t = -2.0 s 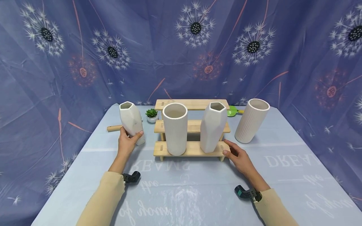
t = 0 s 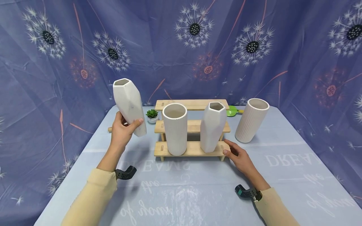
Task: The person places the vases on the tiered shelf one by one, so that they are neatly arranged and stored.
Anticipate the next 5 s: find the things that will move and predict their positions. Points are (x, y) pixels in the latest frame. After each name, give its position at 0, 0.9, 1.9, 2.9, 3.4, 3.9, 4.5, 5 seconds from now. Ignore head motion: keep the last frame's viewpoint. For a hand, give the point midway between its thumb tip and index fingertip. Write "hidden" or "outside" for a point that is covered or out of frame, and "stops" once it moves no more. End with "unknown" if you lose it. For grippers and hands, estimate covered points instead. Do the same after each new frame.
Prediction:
white faceted vase: (130, 107) (138, 86) (159, 75) (170, 77) stops
left hand: (134, 114) (142, 95) (163, 85) (173, 87) (173, 87) (174, 87) (171, 89) (167, 91)

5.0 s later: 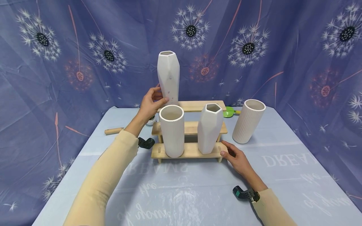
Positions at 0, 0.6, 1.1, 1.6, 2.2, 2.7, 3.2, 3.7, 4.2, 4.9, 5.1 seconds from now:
left hand: (164, 93) (156, 102) (152, 110) (149, 121) (148, 133) (151, 141) (155, 147) (158, 149) (161, 150) stops

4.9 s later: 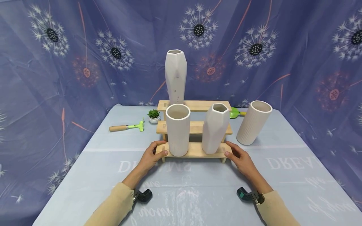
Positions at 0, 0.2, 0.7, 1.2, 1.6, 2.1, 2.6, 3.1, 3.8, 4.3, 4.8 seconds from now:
right hand: (227, 148) (228, 148) (237, 148) (248, 146) (256, 143) (258, 137) (256, 133) stops

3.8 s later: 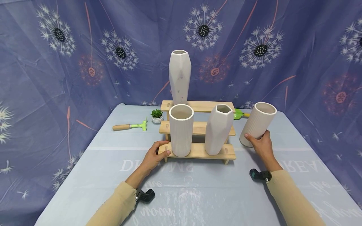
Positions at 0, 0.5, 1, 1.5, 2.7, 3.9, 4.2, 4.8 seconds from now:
white ribbed cylindrical vase: (257, 125) (257, 125) (260, 124) (262, 122) (264, 105) (249, 89) (244, 86) (234, 84)
right hand: (257, 132) (257, 132) (259, 132) (260, 131) (261, 115) (243, 98) (238, 95) (229, 93)

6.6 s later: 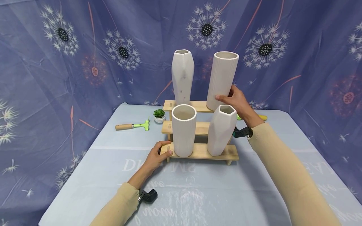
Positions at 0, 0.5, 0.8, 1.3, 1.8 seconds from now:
right hand: (220, 90) (220, 90) (223, 92) (229, 96) (237, 101)

